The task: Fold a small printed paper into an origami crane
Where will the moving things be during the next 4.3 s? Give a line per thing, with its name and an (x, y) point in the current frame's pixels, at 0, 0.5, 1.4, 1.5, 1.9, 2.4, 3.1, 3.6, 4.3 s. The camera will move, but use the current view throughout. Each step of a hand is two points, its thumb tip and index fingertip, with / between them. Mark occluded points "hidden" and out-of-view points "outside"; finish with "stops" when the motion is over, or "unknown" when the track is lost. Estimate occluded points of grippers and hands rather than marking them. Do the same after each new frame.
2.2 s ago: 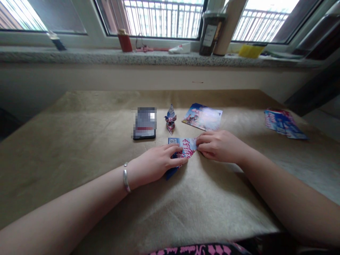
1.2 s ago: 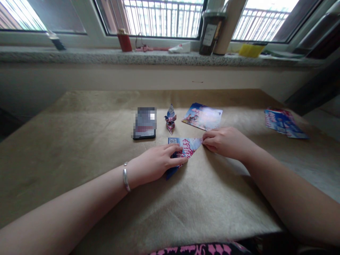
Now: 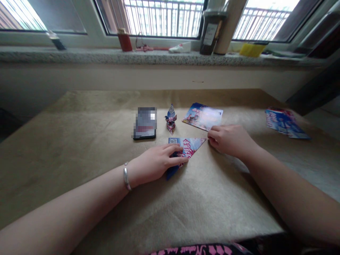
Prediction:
blue and orange printed paper square: (182, 151) (183, 149) (181, 144) (181, 144) (182, 142) (183, 143) stops
left hand: (174, 162)/(189, 160) (178, 160)/(189, 161) (173, 159)/(180, 158) (172, 157)/(180, 156) (178, 159)/(187, 154) (178, 159)/(187, 154) (175, 156)/(179, 156) (171, 157)/(169, 158) (162, 157)/(159, 160)
right hand: (211, 138)/(213, 140) (196, 154)/(191, 155) (194, 153)/(188, 153) (193, 153)/(187, 154) (193, 153)/(188, 156) (193, 153)/(188, 156) (196, 154)/(189, 157) stops

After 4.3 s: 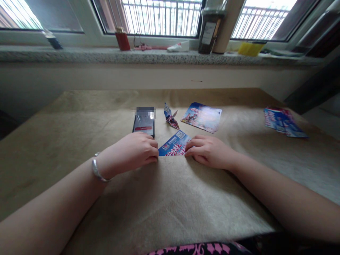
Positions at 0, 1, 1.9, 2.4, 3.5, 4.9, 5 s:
blue and orange printed paper square: (178, 145) (178, 145) (176, 142) (177, 142) (176, 141) (175, 139) (175, 138)
left hand: (157, 157)/(154, 161) (159, 156)/(164, 155) (167, 159)/(174, 154) (166, 158)/(175, 154) (164, 153)/(173, 152) (163, 149)/(166, 134) (162, 149)/(166, 133)
right hand: (193, 154)/(186, 158) (191, 155)/(184, 157) (190, 151)/(181, 153) (195, 151)/(186, 154) (210, 145)/(203, 151) (192, 144)/(190, 134) (194, 142)/(191, 135)

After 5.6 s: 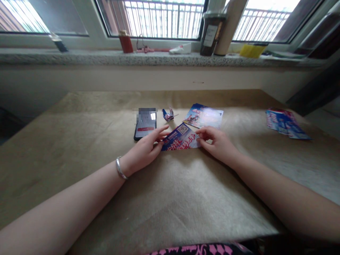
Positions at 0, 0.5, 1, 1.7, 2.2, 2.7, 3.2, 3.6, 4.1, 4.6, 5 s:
blue and orange printed paper square: (182, 139) (180, 143) (180, 153) (182, 148) (182, 147) (180, 146) (179, 145) (179, 145) (180, 142) (180, 143) (183, 143)
left hand: (164, 143)/(169, 127) (165, 142)/(170, 144) (168, 150)/(174, 149) (169, 161)/(179, 158) (166, 161)/(179, 151) (167, 161)/(180, 153) (170, 160)/(179, 154) (170, 160)/(178, 158) (174, 169)/(179, 157) (169, 163)/(180, 159) (163, 158)/(175, 154)
right hand: (199, 140)/(196, 136) (200, 146)/(198, 148) (201, 160)/(197, 162) (199, 142)/(193, 143) (200, 141)/(191, 137) (196, 146)/(190, 136) (193, 164)/(184, 155) (192, 163)/(185, 154) (190, 158)/(189, 157) (198, 153)/(194, 155) (192, 164)/(189, 164)

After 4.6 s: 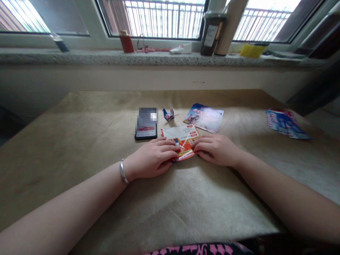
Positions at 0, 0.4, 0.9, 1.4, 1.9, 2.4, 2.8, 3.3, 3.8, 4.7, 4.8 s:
blue and orange printed paper square: (182, 142) (184, 143) (186, 151) (188, 150) (186, 155) (184, 153) stops
left hand: (171, 162)/(181, 159) (165, 157)/(177, 154) (164, 178)/(169, 163) (170, 180)/(171, 164) (166, 181)/(175, 163) (165, 177)/(171, 156) (166, 176)/(173, 155) (166, 173)/(171, 156) (168, 171)/(173, 159) (158, 162)/(169, 153) (157, 162)/(167, 153)
right hand: (199, 153)/(195, 154) (193, 163)/(190, 163) (196, 175)/(189, 176) (194, 160)/(193, 159) (195, 157)/(193, 157) (192, 146)/(193, 144) (189, 155)/(188, 149) (189, 153)/(188, 144) (188, 152)/(186, 140) (186, 160)/(183, 138) (187, 160)/(183, 139)

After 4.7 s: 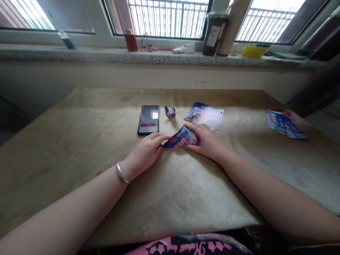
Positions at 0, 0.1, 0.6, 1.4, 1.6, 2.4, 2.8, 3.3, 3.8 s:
blue and orange printed paper square: (184, 139) (184, 139) (183, 137) (184, 144) (183, 147) (186, 156) (187, 156) (184, 156) (183, 155)
left hand: (162, 146)/(171, 139) (161, 146)/(170, 138) (161, 148)/(171, 134) (170, 157)/(178, 149) (169, 161)/(178, 151) (173, 169)/(181, 158) (171, 163)/(178, 156) (169, 160)/(175, 154) (169, 159)/(175, 154)
right hand: (186, 146)/(184, 126) (187, 145)/(184, 127) (191, 135)/(189, 124) (202, 145)/(199, 147) (205, 147)/(201, 150) (185, 144)/(185, 143) (184, 145)/(184, 147) (185, 151)/(177, 147) (181, 151)/(174, 146)

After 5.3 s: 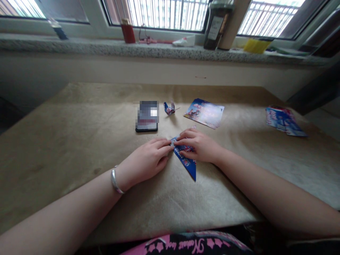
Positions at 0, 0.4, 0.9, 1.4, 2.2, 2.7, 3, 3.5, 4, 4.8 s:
left hand: (168, 157)/(176, 150) (169, 157)/(180, 151) (171, 159)/(180, 152) (173, 173)/(190, 163) (178, 182)/(197, 173) (175, 182)/(196, 173) (177, 176)/(193, 167) (177, 180)/(197, 171) (177, 183)/(198, 177) (178, 182)/(194, 170)
right hand: (181, 153)/(174, 146) (181, 152)/(177, 148) (189, 155)/(184, 155) (191, 158)/(190, 158) (192, 158)/(192, 156) (193, 160)/(192, 155) (191, 154)/(188, 150) (192, 161)/(187, 149) (192, 169)/(187, 148) (196, 174)/(186, 146)

